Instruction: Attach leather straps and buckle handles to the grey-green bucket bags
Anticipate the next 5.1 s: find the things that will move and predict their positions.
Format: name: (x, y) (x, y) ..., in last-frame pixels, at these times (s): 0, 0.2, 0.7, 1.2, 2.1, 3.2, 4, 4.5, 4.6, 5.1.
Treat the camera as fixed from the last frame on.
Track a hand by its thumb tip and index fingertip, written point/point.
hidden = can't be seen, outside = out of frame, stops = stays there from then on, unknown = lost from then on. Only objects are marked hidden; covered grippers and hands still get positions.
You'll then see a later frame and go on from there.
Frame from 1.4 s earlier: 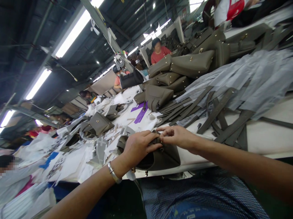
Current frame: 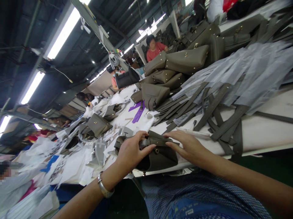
grey-green bucket bag: (155, 155) (154, 157) (153, 161) (152, 161) (152, 159) (145, 162) (141, 159) (145, 161) (144, 164) (143, 159)
leather strap with plastic wrap: (150, 142) (149, 144) (149, 145) (147, 146) (148, 147) (146, 147) (149, 149) (137, 152) (134, 158) (131, 162)
white-wrapped hand tool: (196, 132) (196, 132) (196, 132) (196, 132) (183, 131) (165, 149) (162, 156) (173, 123) (167, 126) hidden
left hand: (153, 146)/(148, 136) (154, 147)/(150, 140) (152, 147)/(153, 140) (154, 148)/(156, 139) (153, 148)/(152, 140) (151, 149)/(153, 139) (152, 148)/(153, 139) (138, 150)/(144, 143) (137, 160)/(143, 156) (114, 176)/(124, 182)
right hand: (169, 143)/(164, 137) (161, 145)/(162, 146) (156, 145)/(157, 147) (157, 147)/(157, 144) (187, 134)/(187, 133) (157, 153)/(163, 161) (155, 159)/(160, 166) (173, 128)/(174, 121) (175, 128)/(173, 120) (143, 132)/(148, 135)

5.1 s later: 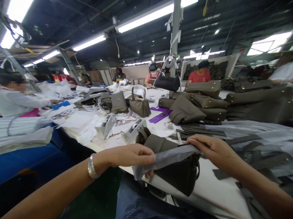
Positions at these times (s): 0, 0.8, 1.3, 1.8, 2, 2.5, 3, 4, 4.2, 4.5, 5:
grey-green bucket bag: (170, 165) (170, 165) (165, 159) (165, 155) (165, 158) stops
leather strap with plastic wrap: (167, 158) (156, 103) (169, 111) (174, 113) (156, 118) (149, 115) (149, 109) (151, 131) (148, 128) (148, 123) (149, 123)
left hand: (158, 160)/(157, 171) (139, 114)/(137, 118) (148, 140)/(150, 134) (144, 128)/(147, 128) (143, 125)/(146, 129) (148, 130)/(148, 118) (145, 124)/(148, 116) (127, 118)/(132, 116) (133, 119)/(136, 115) (145, 126)/(147, 120) (159, 129)/(161, 127)
right hand: (190, 140)/(186, 145) (168, 115)/(164, 92) (177, 113)/(178, 113) (176, 115)/(179, 122) (156, 122)/(157, 127) (147, 121)/(150, 122) (157, 113)/(156, 121) (162, 133)/(161, 136) (156, 131)/(155, 134) (149, 120)/(154, 131) (155, 118)/(153, 106)

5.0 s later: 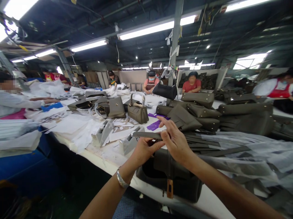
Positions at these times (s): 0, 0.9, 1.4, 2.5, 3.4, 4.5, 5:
leather strap with plastic wrap: (153, 136) (181, 128) (211, 137) (190, 132) (205, 136) (180, 132) (171, 135)
left hand: (163, 142)/(164, 139) (170, 136)/(170, 128) (169, 138)/(170, 129) (171, 137)/(173, 131) (172, 144)/(172, 132) (157, 137)/(157, 132) (163, 142)/(161, 135)
right hand: (160, 132)/(157, 119) (196, 116)/(184, 112) (183, 128)/(176, 130) (182, 132)/(180, 132) unknown

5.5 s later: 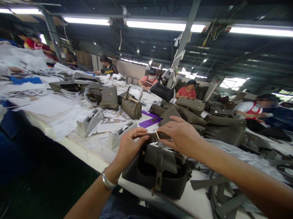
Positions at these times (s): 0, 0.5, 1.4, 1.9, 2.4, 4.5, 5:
leather strap with plastic wrap: (160, 136) (146, 136) (164, 122) (167, 131) (159, 145) (138, 143) (140, 132)
left hand: (149, 137)/(147, 132) (116, 134)/(114, 133) (154, 141)/(156, 133) (140, 141)/(141, 136) (146, 144)/(142, 138) (122, 146)/(121, 144) (107, 146)/(106, 141)
right hand: (161, 140)/(159, 134) (158, 138)/(153, 130) (171, 106)/(164, 112) (181, 110)/(177, 115) (153, 133)/(159, 139) unknown

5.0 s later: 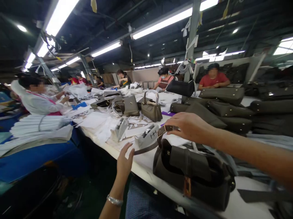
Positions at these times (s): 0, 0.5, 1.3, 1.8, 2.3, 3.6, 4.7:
grey-green bucket bag: (192, 175) (192, 175) (172, 163) (195, 175) (184, 165) (177, 163) (197, 179)
leather strap with plastic wrap: (160, 134) (191, 130) (187, 141) (196, 129) (188, 124) (184, 123) (188, 131)
left hand: (134, 148)/(133, 144) (170, 132)/(171, 135) (160, 133)/(161, 135) (166, 137)/(166, 139) (178, 138)/(178, 133) (169, 133)/(172, 129) (194, 158)/(193, 158)
right hand: (168, 132)/(166, 128) (195, 143)/(189, 143) unknown

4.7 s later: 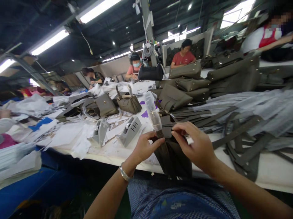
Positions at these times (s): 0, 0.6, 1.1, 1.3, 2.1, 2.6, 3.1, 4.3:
grey-green bucket bag: (173, 153) (194, 140) (198, 138) (200, 138) (196, 136) (196, 135) (185, 134) (176, 140)
leather strap with plastic wrap: (155, 116) (163, 114) (170, 111) (170, 113) (171, 115) (170, 115) (158, 117) (156, 111)
left hand: (164, 138)/(165, 138) (192, 136)/(188, 137) (198, 142)/(195, 141) (203, 144)/(198, 141) (200, 140)/(194, 135) (200, 138)/(194, 134) (181, 139)/(174, 133) (174, 136)/(172, 133)
right hand: (172, 135)/(170, 133) (200, 152)/(202, 147) (203, 150)/(200, 149) (205, 147)/(203, 148) (206, 145)/(206, 146) (204, 144)/(206, 146) (189, 146)/(188, 148) (205, 133)/(200, 134)

